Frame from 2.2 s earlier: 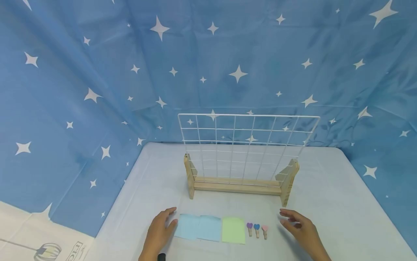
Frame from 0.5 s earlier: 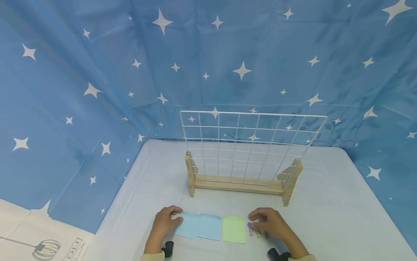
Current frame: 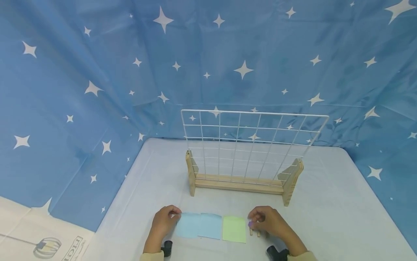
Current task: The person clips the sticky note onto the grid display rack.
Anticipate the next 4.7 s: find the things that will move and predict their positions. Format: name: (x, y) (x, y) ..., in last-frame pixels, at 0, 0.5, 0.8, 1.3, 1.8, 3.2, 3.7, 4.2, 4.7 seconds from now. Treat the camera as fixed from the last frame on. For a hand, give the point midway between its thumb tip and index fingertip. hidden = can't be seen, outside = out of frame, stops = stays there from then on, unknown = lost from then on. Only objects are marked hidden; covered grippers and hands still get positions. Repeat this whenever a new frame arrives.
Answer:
light blue sticky note: (188, 225) (186, 223) (184, 221) (183, 215) (183, 212) (190, 203) (194, 197) (196, 192) (200, 186)
purple heart clothespin: (251, 227) (252, 221) (251, 217) (252, 207) (253, 198) (250, 186) (248, 181) (246, 179) (245, 177)
left hand: (183, 216) (180, 214) (177, 211) (176, 206) (176, 203) (182, 195) (186, 189) (187, 183) (192, 176)
right hand: (253, 224) (256, 221) (255, 217) (255, 206) (257, 197) (254, 183) (252, 179) (250, 177) (249, 175)

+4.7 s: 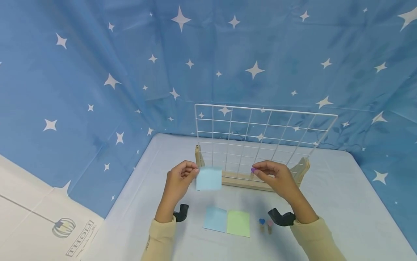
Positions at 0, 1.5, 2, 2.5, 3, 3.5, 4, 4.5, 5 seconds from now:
light blue sticky note: (209, 179) (214, 169) (214, 166) (215, 163) (216, 160) (217, 154) (218, 149) (219, 145) (219, 142)
purple heart clothespin: (253, 173) (248, 163) (246, 158) (241, 154) (240, 150) (241, 143) (240, 138) (238, 134) (237, 129)
left hand: (202, 170) (207, 159) (206, 156) (208, 152) (210, 148) (210, 144) (210, 139) (211, 135) (212, 132)
right hand: (257, 171) (252, 162) (250, 156) (246, 153) (245, 148) (246, 141) (245, 137) (244, 132) (242, 127)

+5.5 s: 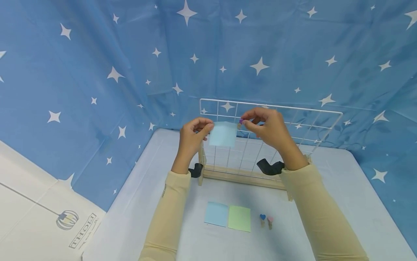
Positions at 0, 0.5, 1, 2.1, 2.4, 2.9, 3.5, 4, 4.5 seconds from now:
light blue sticky note: (223, 134) (224, 131) (225, 128) stops
purple heart clothespin: (240, 123) (238, 120) (236, 116) (227, 115) stops
left hand: (216, 124) (217, 121) (219, 119) (220, 118) (219, 118) (218, 119) (215, 123) (214, 133) (216, 140)
right hand: (245, 121) (245, 118) (242, 113) (230, 113) (234, 113) (239, 117) (243, 120) (248, 129) (254, 138)

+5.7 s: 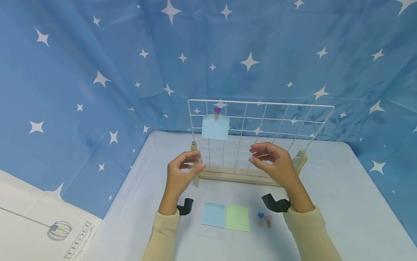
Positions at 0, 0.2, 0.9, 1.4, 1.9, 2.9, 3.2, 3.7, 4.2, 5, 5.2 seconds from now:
left hand: (205, 160) (206, 162) (207, 170) (207, 175) (208, 179) (210, 191) (211, 193) (211, 197) (209, 201) (208, 204) (205, 203)
right hand: (255, 155) (257, 157) (260, 168) (261, 175) (262, 180) (265, 190) (266, 194) (266, 198) (266, 207) (264, 215) (265, 215)

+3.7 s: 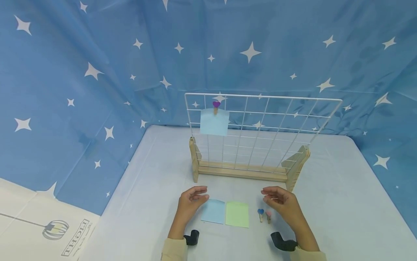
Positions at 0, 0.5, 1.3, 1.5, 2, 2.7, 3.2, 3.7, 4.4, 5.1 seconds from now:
light blue sticky note: (213, 212) (213, 212) (214, 211) (211, 210) (211, 205) (216, 198) (220, 194) (222, 192) (224, 190) (226, 186)
blue heart clothespin: (261, 215) (261, 215) (261, 214) (262, 213) (269, 202) (276, 186) (278, 180) (279, 179) (284, 176) (283, 174)
left hand: (211, 193) (208, 198) (207, 201) (205, 199) (203, 196) (207, 189) (210, 185) (211, 182) (212, 180) (214, 175)
right hand: (267, 195) (267, 204) (264, 212) (266, 211) (272, 200) (280, 185) (281, 180) (282, 177) (286, 174) (287, 172)

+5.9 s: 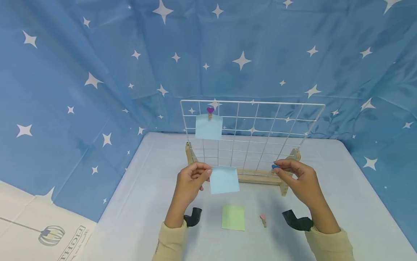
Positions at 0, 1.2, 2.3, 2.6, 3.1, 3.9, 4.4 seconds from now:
light blue sticky note: (224, 181) (228, 173) (231, 167) (233, 167) (234, 164) (237, 160) (237, 158)
blue heart clothespin: (274, 169) (275, 164) (275, 159) (275, 158) (274, 155) (271, 149) (271, 146)
left hand: (214, 171) (218, 163) (222, 157) (224, 156) (226, 154) (229, 149) (231, 147)
right hand: (278, 169) (280, 163) (280, 156) (279, 155) (279, 153) (277, 147) (276, 144)

